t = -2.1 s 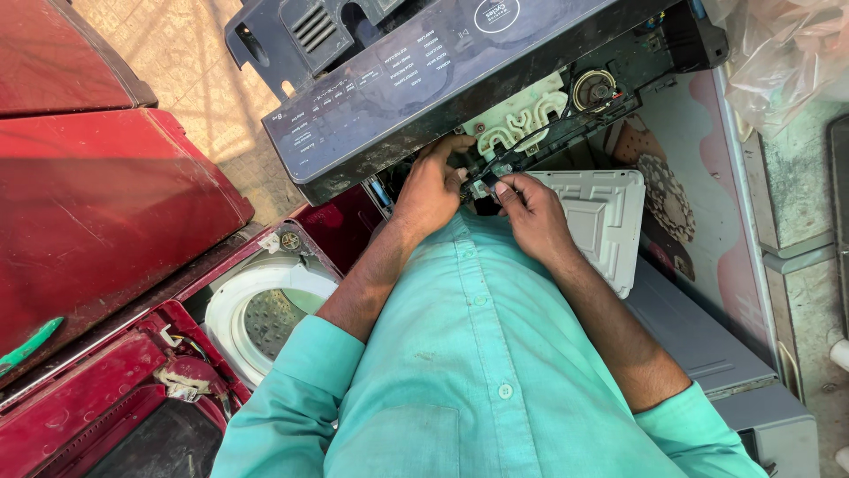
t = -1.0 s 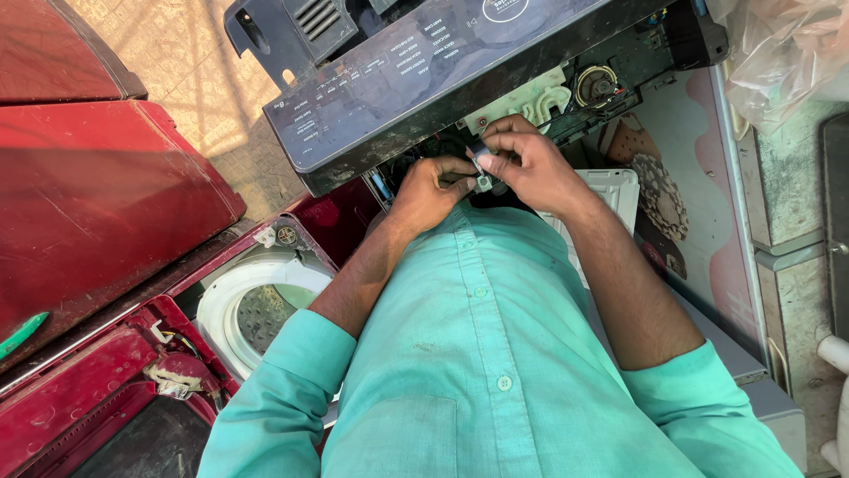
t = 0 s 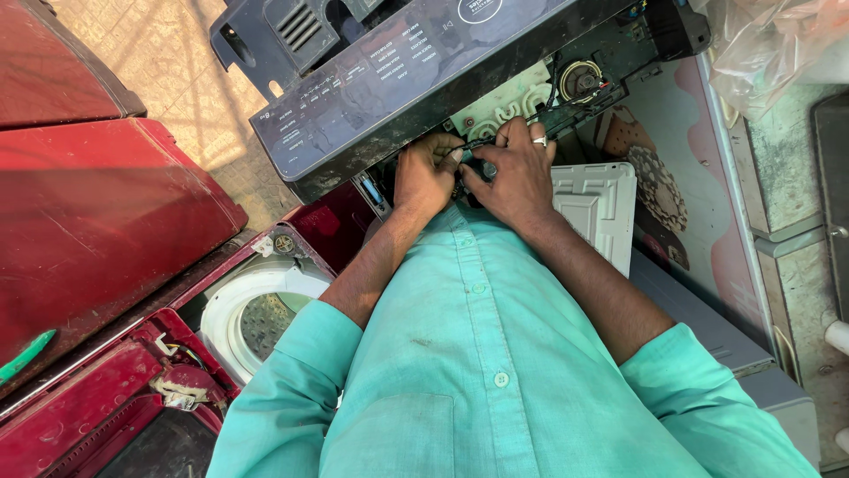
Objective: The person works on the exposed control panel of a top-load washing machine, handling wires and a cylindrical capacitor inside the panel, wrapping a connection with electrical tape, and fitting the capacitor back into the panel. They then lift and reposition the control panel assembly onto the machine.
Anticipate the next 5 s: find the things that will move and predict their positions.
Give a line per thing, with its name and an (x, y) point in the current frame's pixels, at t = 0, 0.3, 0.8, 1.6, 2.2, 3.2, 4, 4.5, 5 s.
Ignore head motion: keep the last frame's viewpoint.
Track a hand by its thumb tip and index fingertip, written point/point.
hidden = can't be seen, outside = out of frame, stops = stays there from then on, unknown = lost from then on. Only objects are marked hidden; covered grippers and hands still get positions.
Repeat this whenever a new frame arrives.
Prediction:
black electrical tape roll: (483, 169) (482, 165) (474, 112) hidden hidden (480, 154) (492, 145) (477, 120) (478, 155)
black taped wire harness: (470, 145) (469, 144) (468, 151) (483, 140) (485, 139) (483, 140) (475, 150) (483, 144) (491, 142)
left hand: (460, 153)/(459, 144) (457, 151)/(457, 145) (464, 173)/(460, 150) (469, 158)/(465, 145) (468, 157)/(468, 137) (466, 152)/(472, 134) (468, 157)/(468, 150) (476, 160)/(478, 138) (473, 141)/(472, 134)
right hand: (467, 176)/(476, 161) (468, 173)/(484, 162) (469, 114)/(478, 126) (472, 183)/(495, 146) (476, 186)/(496, 138) (484, 156)/(489, 152) (487, 158)/(483, 145) (495, 114)/(498, 111) (471, 169)/(467, 150)

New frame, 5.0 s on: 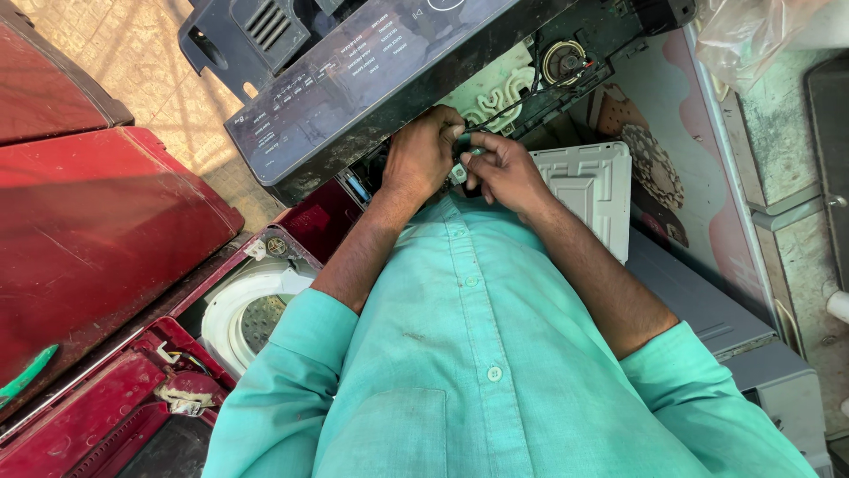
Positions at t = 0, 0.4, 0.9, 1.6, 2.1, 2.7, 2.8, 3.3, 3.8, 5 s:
black electrical tape roll: (464, 143) (467, 139) (465, 148) (506, 173) (549, 198) (613, 236) (610, 231) (627, 196) (633, 117) (564, 79)
black taped wire harness: (478, 129) (479, 128) (480, 130) (500, 139) (491, 120) (474, 130) (475, 131) (504, 77) (559, 83) (542, 85)
left hand: (459, 129)/(457, 123) (459, 126)/(462, 120) (464, 129)/(467, 127) (501, 140)/(488, 149) (484, 123)/(475, 128) (466, 149)/(455, 132) (458, 145)/(452, 135) (509, 68)/(497, 45) (537, 94)/(556, 62) (548, 91)/(543, 79)
right hand: (458, 158)/(453, 139) (465, 145)/(467, 143) (471, 138)/(469, 150) (503, 147)/(490, 165) (575, 390)/(589, 397) (642, 221)/(595, 235) (633, 213)/(590, 227) (636, 188)/(645, 156) (653, 84)/(631, 97) (560, 89)/(567, 78)

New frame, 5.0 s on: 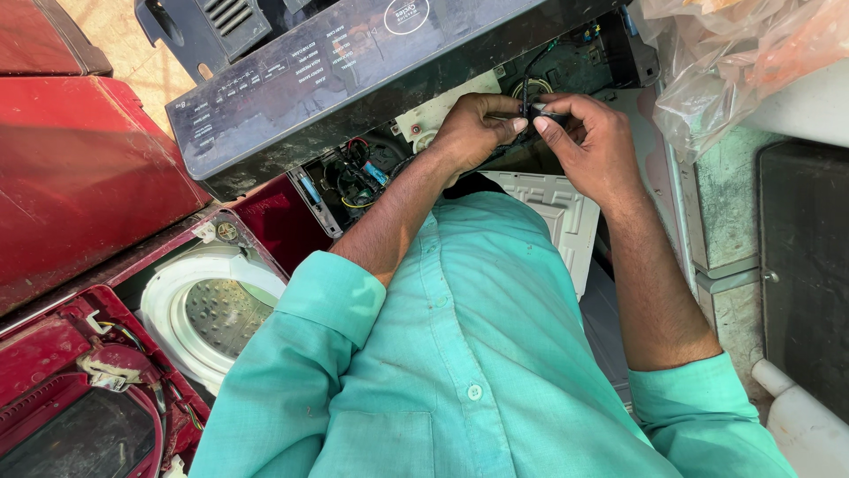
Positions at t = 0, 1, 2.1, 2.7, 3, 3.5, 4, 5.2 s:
black electrical tape roll: (544, 113) (543, 89) (539, 91) (557, 129) (564, 132) hidden hidden (570, 72)
black taped wire harness: (524, 113) (527, 97) (529, 106) (542, 117) (550, 114) (549, 106) (552, 83) (527, 81)
left hand: (528, 120)/(527, 107) (530, 98)/(524, 81) (528, 75)/(545, 105) (550, 103)/(552, 97) (555, 105)/(550, 112) (558, 103)/(551, 107) (558, 77)/(552, 99) (543, 49)/(544, 45)
right hand: (538, 122)/(547, 112) (541, 88)/(544, 89) (539, 100)/(520, 68) (547, 96)/(556, 125) (557, 104)/(568, 112) (565, 103)/(570, 109) (669, 419)/(650, 420) (567, 36)/(568, 55)

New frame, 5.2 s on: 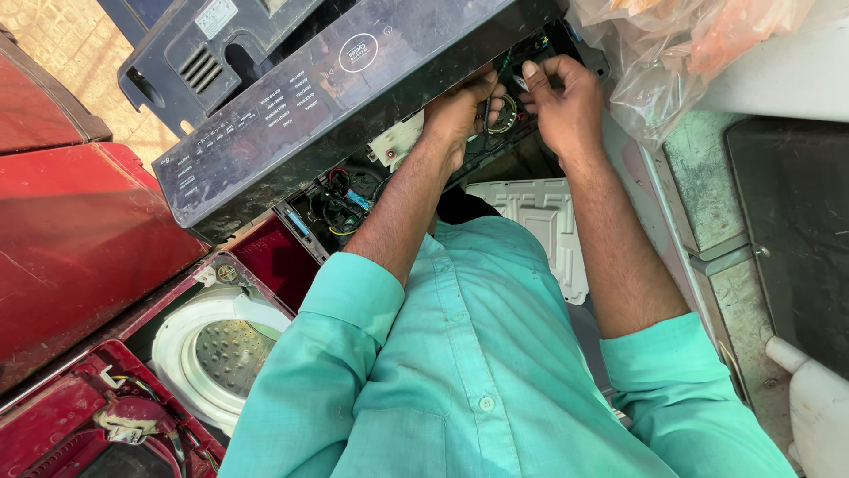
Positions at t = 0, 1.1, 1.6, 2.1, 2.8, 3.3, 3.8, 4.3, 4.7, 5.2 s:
black electrical tape roll: (527, 82) (502, 70) (529, 91) (538, 85) (498, 74) (506, 76) (501, 78) (538, 96) (496, 91) hidden
black taped wire harness: (491, 96) (514, 108) (513, 91) (509, 86) (517, 102) (515, 89) (515, 86) (515, 100) (509, 112) (516, 101)
left hand: (499, 64)/(501, 61) (521, 88)/(523, 86) (516, 67)/(514, 92) (505, 86)/(501, 83) (518, 100)/(516, 88) (518, 100)/(512, 69) (513, 94)/(503, 59) (514, 95)/(513, 83) (521, 113)/(522, 105) (516, 113)/(515, 80)
right hand: (518, 50)/(522, 68) (511, 67)/(502, 49) (496, 91)/(505, 52) (531, 95)/(547, 77) (516, 70)/(504, 53) (519, 92)/(524, 49) (499, 70)/(509, 33) (542, 121)/(534, 101) (506, 108)/(486, 75) (561, 89)/(552, 55)

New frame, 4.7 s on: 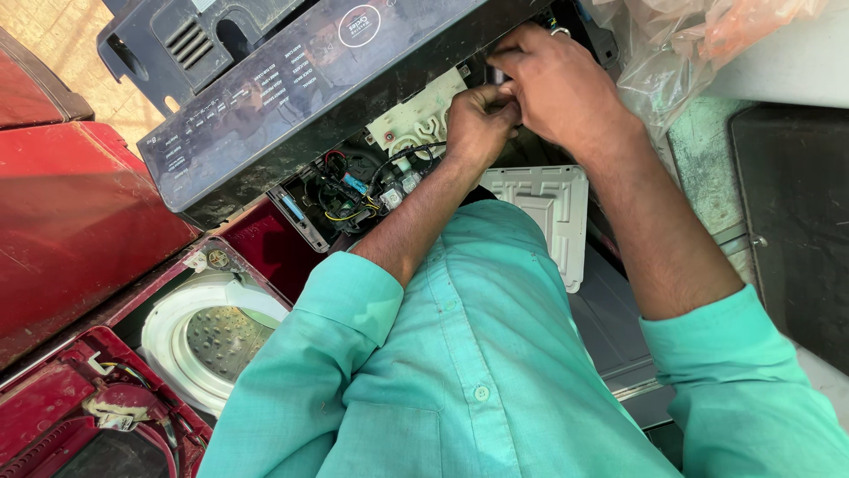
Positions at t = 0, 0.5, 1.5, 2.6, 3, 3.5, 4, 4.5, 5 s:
black electrical tape roll: (499, 73) hidden hidden (549, 258) (584, 214) (605, 23) (636, 70) (493, 112) (490, 99)
dark blue control panel: (345, 80) (345, 80) (345, 80) (345, 80) (345, 80) (352, 52) (414, 132) (399, 131) (410, 126)
grey vented plastic cover: (202, 35) (202, 35) (202, 35) (202, 35) (202, 35) (202, 35) (202, 35) (202, 35) outside
black taped wire harness: (512, 96) (519, 83) (521, 65) (484, 82) outside stops
left hand: (523, 97)/(524, 89) (518, 96)/(517, 62) (539, 46)/(522, 62) (447, 67)/(462, 72) (317, 181)/(323, 166) (183, 162)/(194, 140) (312, 259)/(270, 220) (234, 219)/(252, 182) outside
right hand: (508, 91)/(488, 56) (565, 72)/(558, 36) (528, 54)/(528, 74) (564, 254)/(517, 250) (600, 216)/(561, 192) (596, 38)/outside (636, 71)/(622, 48) (493, 121)/(458, 73) (480, 113)/(450, 70)

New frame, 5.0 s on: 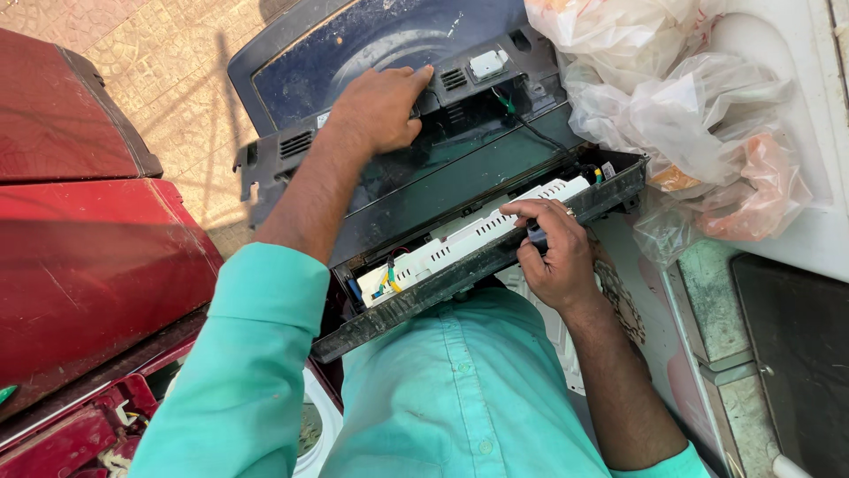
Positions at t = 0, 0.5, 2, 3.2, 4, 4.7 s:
black electrical tape roll: (537, 234) (541, 235) (610, 208) (567, 133) (525, 121) (535, 136)
dark blue control panel: (480, 252) (481, 252) (502, 248) stops
grey vented plastic cover: (405, 109) (401, 130) (384, 133) stops
black taped wire harness: (533, 130) (533, 130) (530, 150) (540, 144) (532, 147) (526, 143)
left hand: (414, 124)/(430, 66) (400, 111)/(408, 91) (557, 162)/(558, 158) (568, 152)/(570, 153) (552, 140)/(564, 144) (549, 151)/(564, 157)
right hand: (527, 241)/(509, 209) (531, 239)/(511, 211) (621, 221)/(630, 178) (574, 148)/(569, 126) (544, 109)/(529, 78) (569, 143)/(551, 123)

